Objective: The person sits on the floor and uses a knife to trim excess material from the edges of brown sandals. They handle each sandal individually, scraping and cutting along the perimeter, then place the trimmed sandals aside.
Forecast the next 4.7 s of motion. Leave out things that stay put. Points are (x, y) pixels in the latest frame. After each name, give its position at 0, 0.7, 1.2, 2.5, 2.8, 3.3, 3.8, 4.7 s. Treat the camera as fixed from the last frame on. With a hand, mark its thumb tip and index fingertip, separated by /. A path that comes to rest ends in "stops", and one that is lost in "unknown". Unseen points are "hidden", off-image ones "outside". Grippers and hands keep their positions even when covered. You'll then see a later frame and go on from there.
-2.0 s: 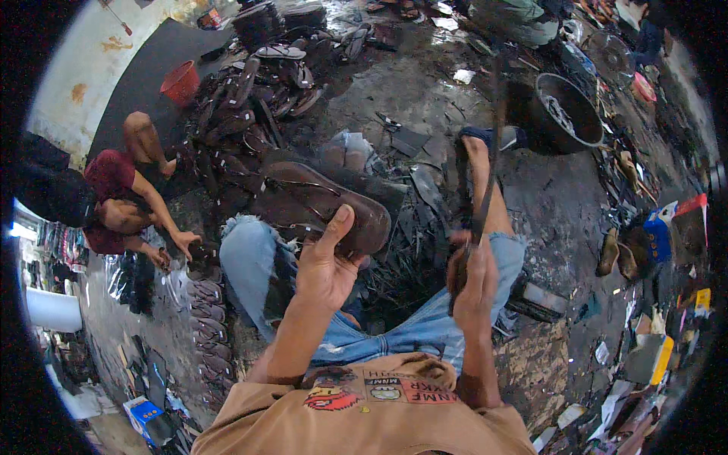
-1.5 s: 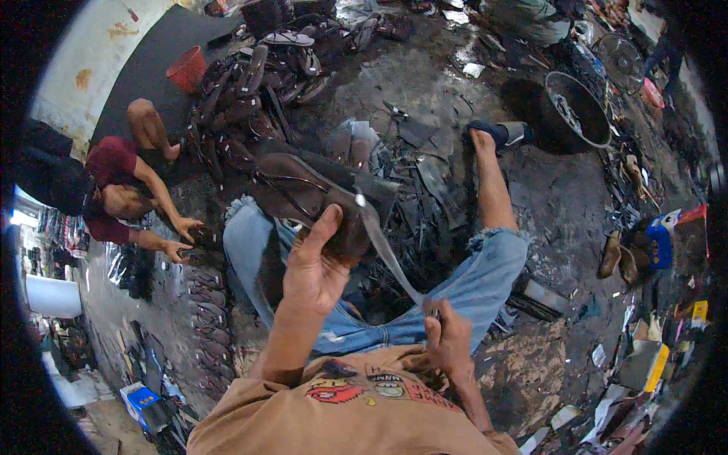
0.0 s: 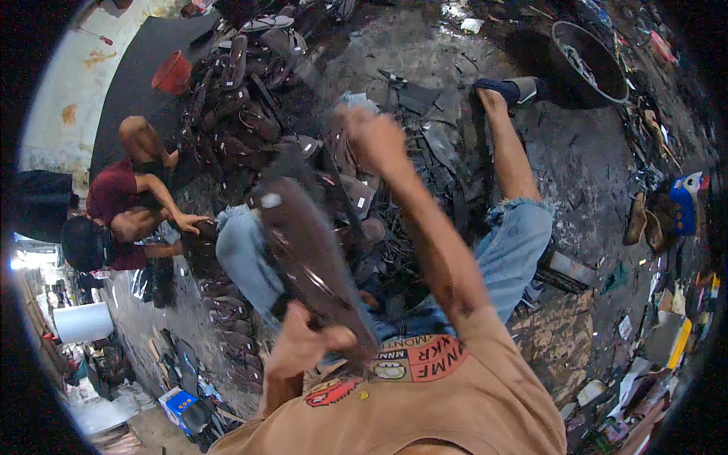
long curved knife: (339, 171) (370, 272) (325, 242) hidden (486, 185) (389, 291) (382, 254) (342, 163)
brown thong sandal: (313, 267) (317, 304) (323, 306) (362, 350) (280, 210) (304, 238) (311, 254) (317, 263)
left hand: (344, 315)/(335, 283) (265, 232)/(289, 233) (295, 257)/(301, 245) (372, 348)/(362, 314) (302, 245)/(299, 216) (330, 283)/(327, 259) (337, 310)/(336, 278) (338, 327)/(344, 297)
right hand: (337, 118)/(345, 118) (419, 320)/(415, 307) (386, 294)/(395, 281) (409, 276)/(408, 277) (474, 251)/(460, 251) (432, 332)/(441, 318) (390, 267)/(393, 264) (353, 157)/(356, 164)

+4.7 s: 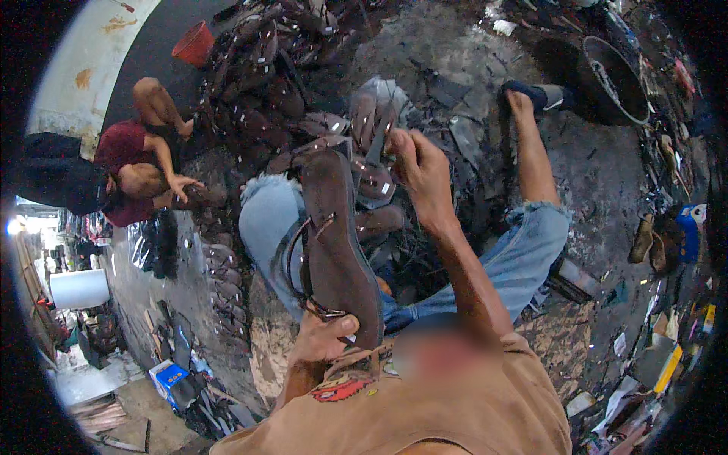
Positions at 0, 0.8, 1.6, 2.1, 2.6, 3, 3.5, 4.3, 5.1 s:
long curved knife: (375, 150) (401, 282) (360, 214) (592, 213) (553, 179) (463, 177) (403, 187) (331, 202) (390, 326)
brown thong sandal: (339, 250) (327, 303) (399, 298) hidden hidden hidden hidden hidden hidden
brown thong sandal: (316, 147) (316, 147) (316, 147) (323, 141) (258, 67) (354, 150) (328, 300) (336, 295) (324, 354)
left hand: (356, 317)/(363, 287) (313, 237)/(337, 238) (399, 285)/(399, 259) (294, 162)/(287, 125) (298, 101)/(295, 95) (396, 211)/(389, 188) (288, 215)/(322, 205) (320, 241)/(328, 226) (348, 356)/(345, 311)
right hand: (389, 145)/(388, 153) (446, 328)/(445, 317) (404, 194)/(405, 209) (569, 249)/(543, 257) (486, 234)/(485, 229) (401, 269)/(425, 220) (448, 307)/(440, 293) (391, 257)/(402, 252) (452, 359)/(447, 340)

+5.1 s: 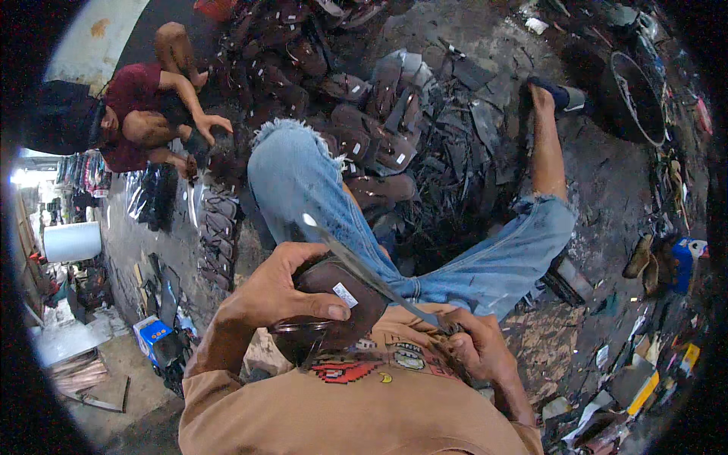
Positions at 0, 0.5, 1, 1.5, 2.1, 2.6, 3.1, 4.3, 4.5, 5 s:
long curved knife: (392, 293) (403, 328) (401, 255) (430, 248) (408, 178) (436, 150) (407, 244) (329, 159) (322, 159) (477, 119)
brown thong sandal: (326, 313) (322, 314) (387, 332) (362, 170) (361, 188) (378, 195) (347, 264) (343, 247) (350, 251) (367, 96)
left hand: (353, 316)/(353, 269) (345, 314)/(342, 287) (396, 336)/(395, 296) (380, 214)/(380, 186) (381, 250)/(377, 219) (381, 270)/(371, 228) (322, 163)/(354, 168) (346, 185)/(354, 173) (356, 185)/(359, 170) (404, 107)/(409, 100)
right hand: (453, 335)/(447, 316) (454, 360)/(452, 341) (434, 261)/(427, 261) (462, 306)/(459, 293) (424, 212)/(427, 210) (422, 220)/(414, 215) (441, 304)/(441, 291) (393, 192)/(404, 172) (387, 169)/(389, 139) (480, 151)/(480, 121)

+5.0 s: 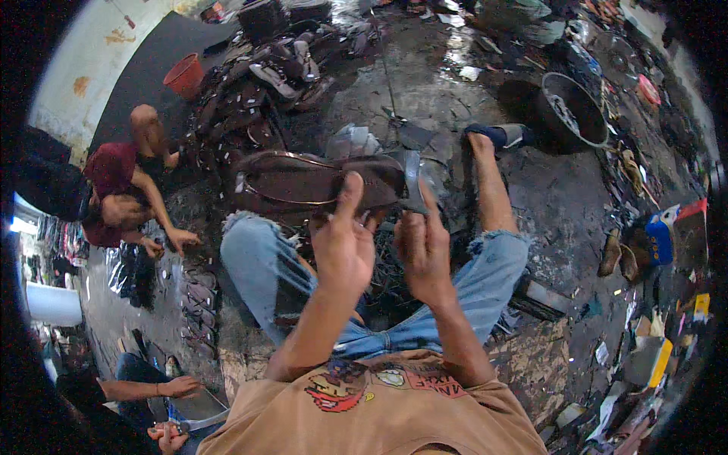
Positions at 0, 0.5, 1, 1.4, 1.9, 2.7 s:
long curved knife: (414, 188) (393, 245) (358, 266) (471, 219) (516, 242) (466, 217)
brown thong sandal: (321, 184) (336, 232) (324, 249) (324, 249) hidden hidden
brown thong sandal: hidden hidden (327, 212) (312, 218) (302, 222) (367, 221)
left hand: (351, 190)/(355, 183) (346, 245)/(348, 226) (344, 285)/(333, 257) (325, 278)/(323, 254) (299, 232)/(302, 200) (360, 215)/(378, 180)
right hand: (419, 214)/(418, 188) (426, 306)/(435, 300) (411, 307)/(421, 298) (456, 259)/(438, 268) (507, 276)/(485, 283) (408, 274)/(409, 246)

